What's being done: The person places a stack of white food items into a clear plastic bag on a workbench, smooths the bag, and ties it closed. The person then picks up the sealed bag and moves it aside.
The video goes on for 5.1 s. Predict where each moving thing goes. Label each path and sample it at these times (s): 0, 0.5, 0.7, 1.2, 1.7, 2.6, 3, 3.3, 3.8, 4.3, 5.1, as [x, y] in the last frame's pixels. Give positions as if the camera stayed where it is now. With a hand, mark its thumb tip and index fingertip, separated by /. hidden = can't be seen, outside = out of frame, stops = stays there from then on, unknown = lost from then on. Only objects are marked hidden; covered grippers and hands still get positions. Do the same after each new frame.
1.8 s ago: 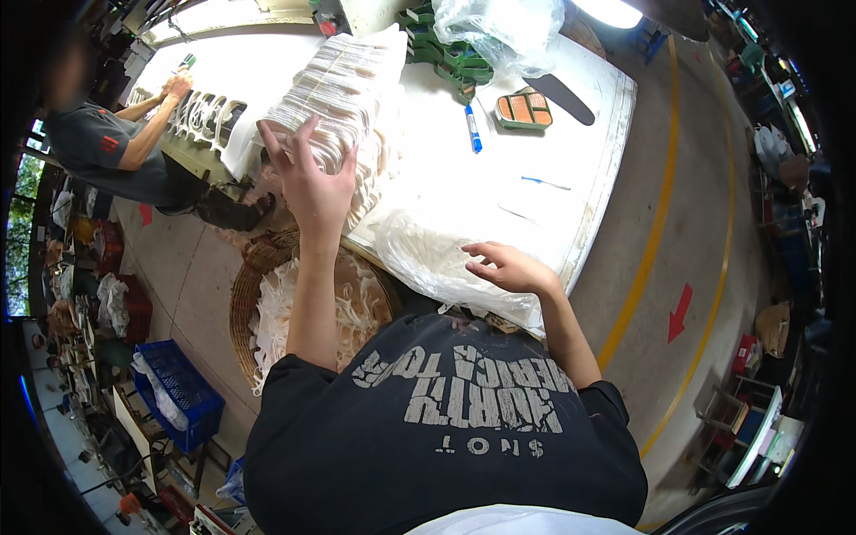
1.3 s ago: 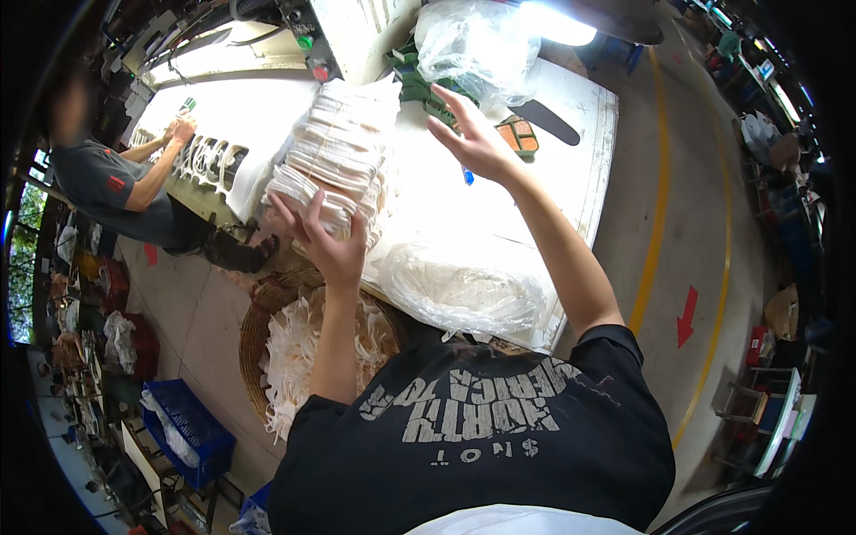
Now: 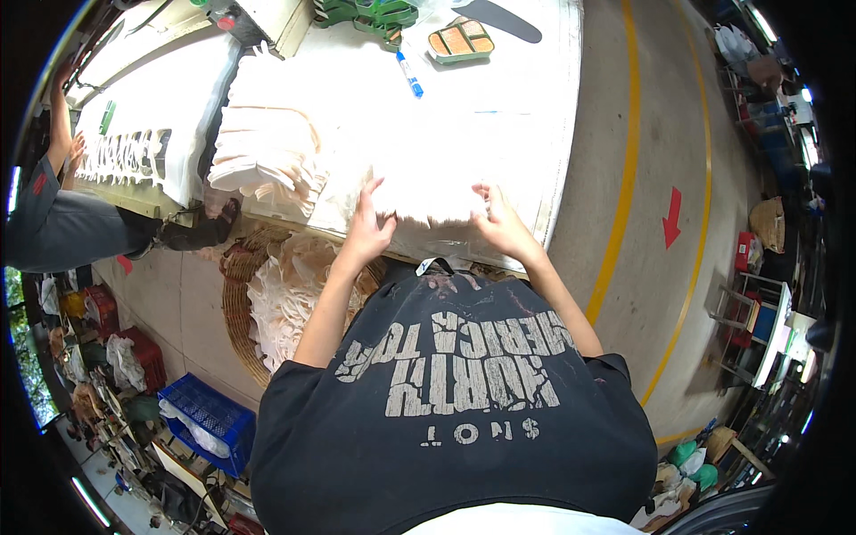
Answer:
clear plastic bag: [441, 238] [441, 238] [442, 240] [439, 233] [443, 235] [467, 250] [427, 261] [427, 261] [427, 261] [427, 261] [457, 250]
banded stack of white pieces: [428, 198] [427, 203] [426, 205] [426, 205] [426, 205] [406, 216] [356, 222] stops
banded stack of white pieces: [267, 131] [267, 131] [267, 131] [267, 131] [267, 131] [267, 131] [267, 131] [267, 131] [263, 131] [522, 168] [543, 259]
left hand: [390, 214]/[373, 177] [379, 231]/[367, 196] [369, 208]/[362, 193] [363, 164]/[368, 169] [418, 179]/[374, 126] [459, 233]/[475, 206] [295, 169]/[302, 145] [266, 205]/[255, 186] [278, 200]/[256, 177] [414, 215]/[436, 192] [452, 216]/[458, 197]
right hand: [471, 209]/[478, 182] [482, 225]/[492, 192] [490, 215]/[490, 194] [464, 219]/[486, 197] [463, 213]/[473, 206] [488, 249]/[498, 238] [462, 231]/[440, 219] [362, 102]/[355, 75] [299, 91]/[314, 59] [607, 169]/[612, 138] [579, 241]/[548, 221]

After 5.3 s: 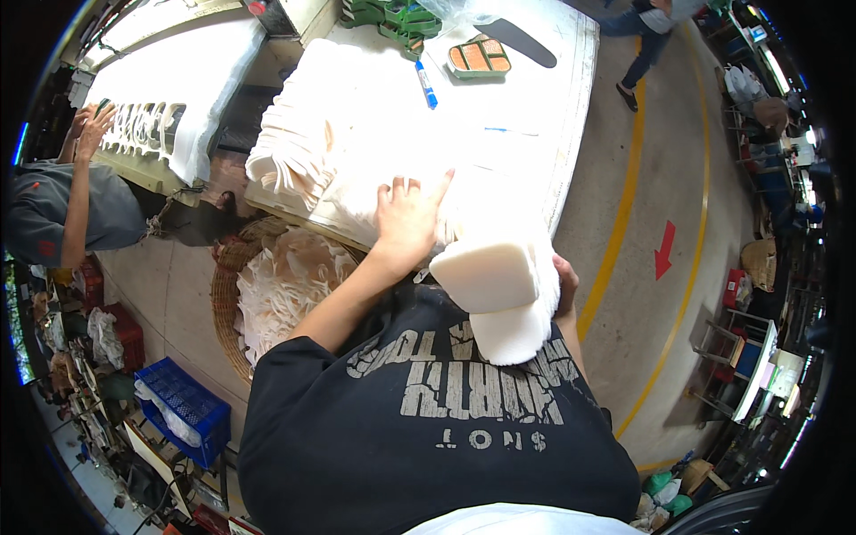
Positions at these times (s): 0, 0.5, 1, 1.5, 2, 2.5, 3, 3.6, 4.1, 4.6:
clear plastic bag: [441, 234] [437, 259] [437, 259] [437, 259] [437, 259] [437, 259] [437, 259] [420, 233] [420, 228] [426, 217]
banded stack of white pieces: [498, 288] [451, 213] [400, 224] [417, 197] [419, 188] [411, 180] [410, 165] [419, 197] stops
left hand: [426, 214]/[444, 177] [385, 207]/[376, 177] [360, 218]/[350, 191] [377, 193]/[359, 186] [384, 191]/[354, 192] [374, 221]/[356, 200] [371, 208]/[355, 201] [346, 175]/[341, 190] [355, 203]/[353, 180] [330, 200]/[365, 143]
right hand: [557, 259]/[523, 239] [509, 211]/[518, 190] [457, 239]/[452, 238] [467, 202]/[457, 185] [466, 208]/[489, 160] [462, 214]/[485, 171] [468, 222]/[477, 170] [488, 205]/[490, 218] [460, 224]/[473, 218] [485, 199]/[518, 160]

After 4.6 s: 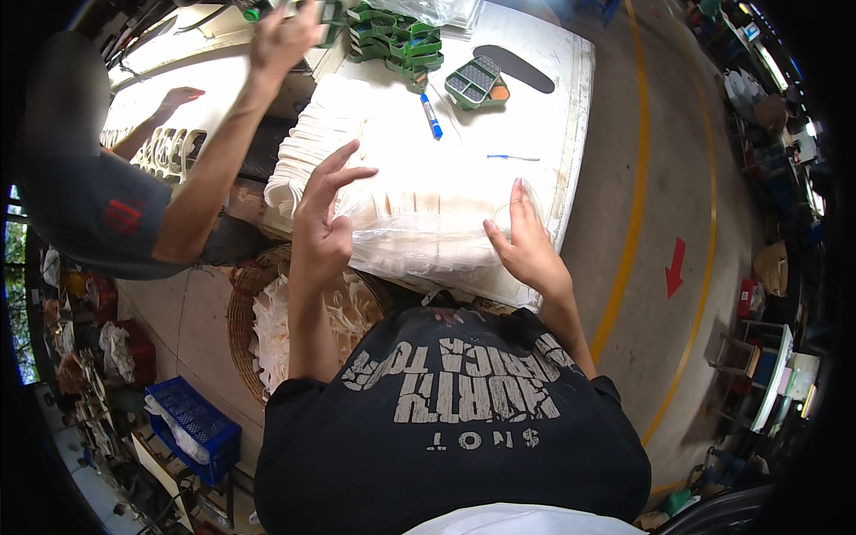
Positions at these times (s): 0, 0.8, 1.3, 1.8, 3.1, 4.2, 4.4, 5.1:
clear plastic bag: [431, 241] [455, 241] [464, 238] [449, 237] [458, 272] stops
banded stack of white pieces: [314, 147] [314, 147] [314, 147] [314, 147] [313, 164] [391, 184] [485, 206] [424, 224]
left hand: [341, 225]/[372, 173] [420, 224]/[460, 181] [485, 250]/[493, 243] [496, 257]/[491, 249] [308, 178]/[270, 187] [325, 193]/[284, 152] [411, 210]/[377, 161] [363, 217]/[362, 206]
right hand: [487, 223]/[517, 185] [477, 228]/[486, 228] [493, 242]/[495, 238] [500, 252]/[502, 253] [474, 215]/[450, 220] [524, 217]/[516, 158] [568, 197]/[546, 175] [490, 223]/[485, 218]

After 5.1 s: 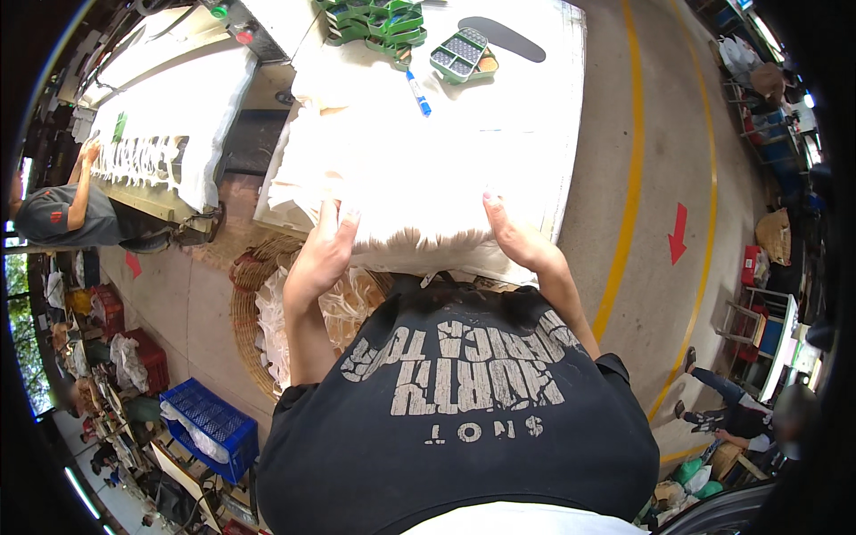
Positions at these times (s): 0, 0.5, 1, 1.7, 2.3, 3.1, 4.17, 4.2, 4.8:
clear plastic bag: [455, 257] [455, 257] [455, 257] [446, 272] [446, 207] [476, 159] [506, 238] [504, 239] [461, 286]
banded stack of white pieces: [328, 83] [328, 83] [328, 83] [328, 83] [328, 83] [326, 99] [496, 149] [489, 141] [449, 169]
left hand: [352, 206]/[352, 194] [341, 201]/[339, 181] [344, 222]/[317, 150] [340, 274]/[340, 238] [282, 99]/[274, 80] [337, 91]/[315, 69] [473, 158]/[486, 72] [460, 150]/[473, 63] [424, 197]/[409, 97]
right hand: [486, 202]/[481, 196] [491, 180]/[481, 181] [483, 195]/[502, 154] [524, 252]/[520, 268] [664, 196]/[631, 188] [613, 177]/[578, 180] [618, 189]/[607, 194] [617, 187]/[606, 193] [558, 205]/[556, 182]

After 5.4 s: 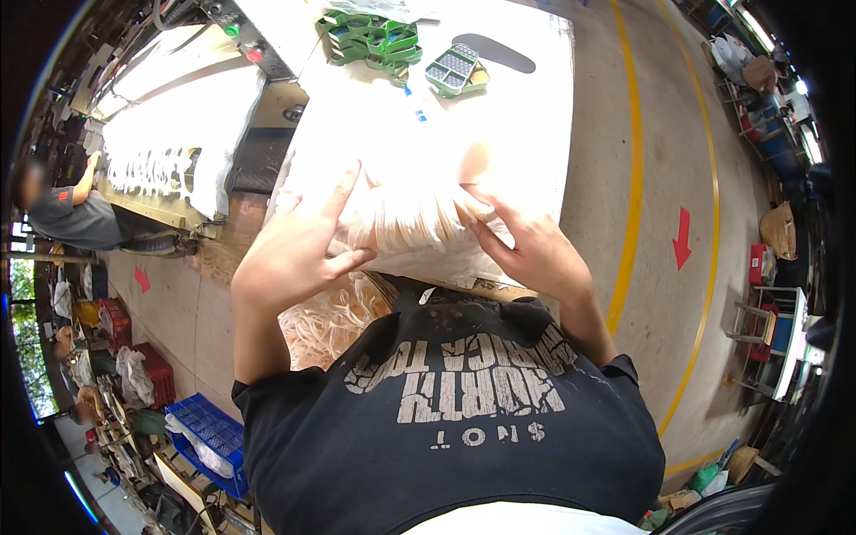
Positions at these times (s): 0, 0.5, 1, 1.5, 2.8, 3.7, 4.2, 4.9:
clear plastic bag: [428, 254] [397, 248] [437, 230] [439, 230] [462, 262] [443, 246] [453, 250] [455, 246]
banded stack of white pieces: [415, 207] [404, 225] [432, 213] stops
banded stack of white pieces: hidden hidden [303, 179] [311, 180] [464, 172] [521, 198] [521, 161] [552, 199]
left hand: [362, 255]/[350, 170] [265, 250]/[281, 234] [312, 196]/[283, 193] [304, 194]/[282, 193] [416, 135]/[406, 52] [542, 103]/[540, 76] [561, 103]/[559, 67] [564, 219]/[572, 184]
right hand: [476, 229]/[474, 193] [483, 239]/[467, 220] [584, 220]/[560, 220] [571, 203]/[549, 207] [574, 158]/[566, 156] [572, 175]/[568, 171] [581, 180]/[578, 165] [592, 173]/[595, 161]

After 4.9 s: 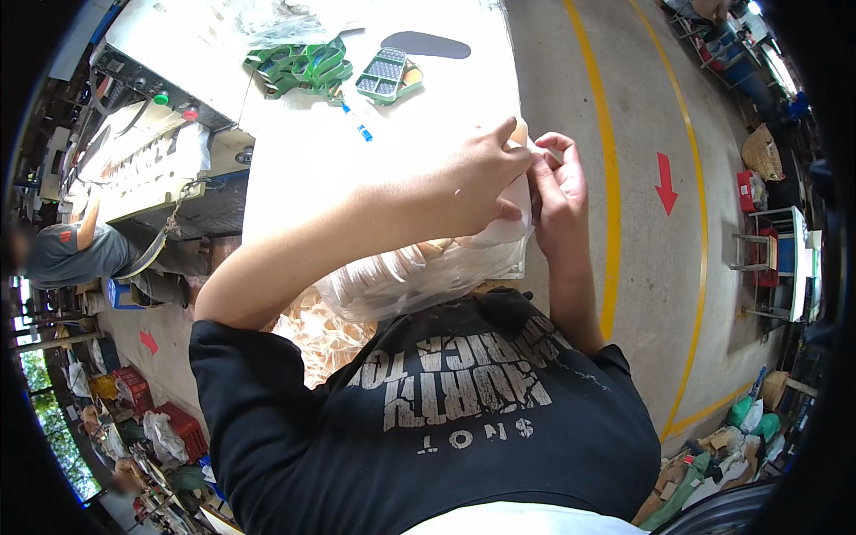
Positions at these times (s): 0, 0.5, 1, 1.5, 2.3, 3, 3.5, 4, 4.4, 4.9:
clear plastic bag: [415, 261] [409, 264] [396, 235] [343, 212] [353, 206] [342, 240] [339, 225] [348, 219] [355, 229] [387, 270]
banded stack of white pieces: [488, 201] hidden hidden hidden hidden [402, 132] [345, 192] [345, 192] [345, 192] hidden
left hand: [510, 216]/[510, 177] [459, 229]/[471, 214] [302, 170]/[300, 154] [201, 161]/[213, 186] [293, 195]/[296, 192] [261, 208]/[270, 212] [237, 204]/[248, 201] [287, 188]/[286, 170] [230, 186]/[246, 182] [389, 185]/[373, 163]
right hand: [535, 156]/[537, 141] [535, 126]/[536, 106] [485, 293]/[482, 228] [467, 180]/[466, 176] [447, 151]/[434, 150] [412, 152]/[439, 62] [381, 184]/[385, 113] [421, 223]/[454, 173] [509, 206]/[510, 212] [392, 159]/[394, 173]

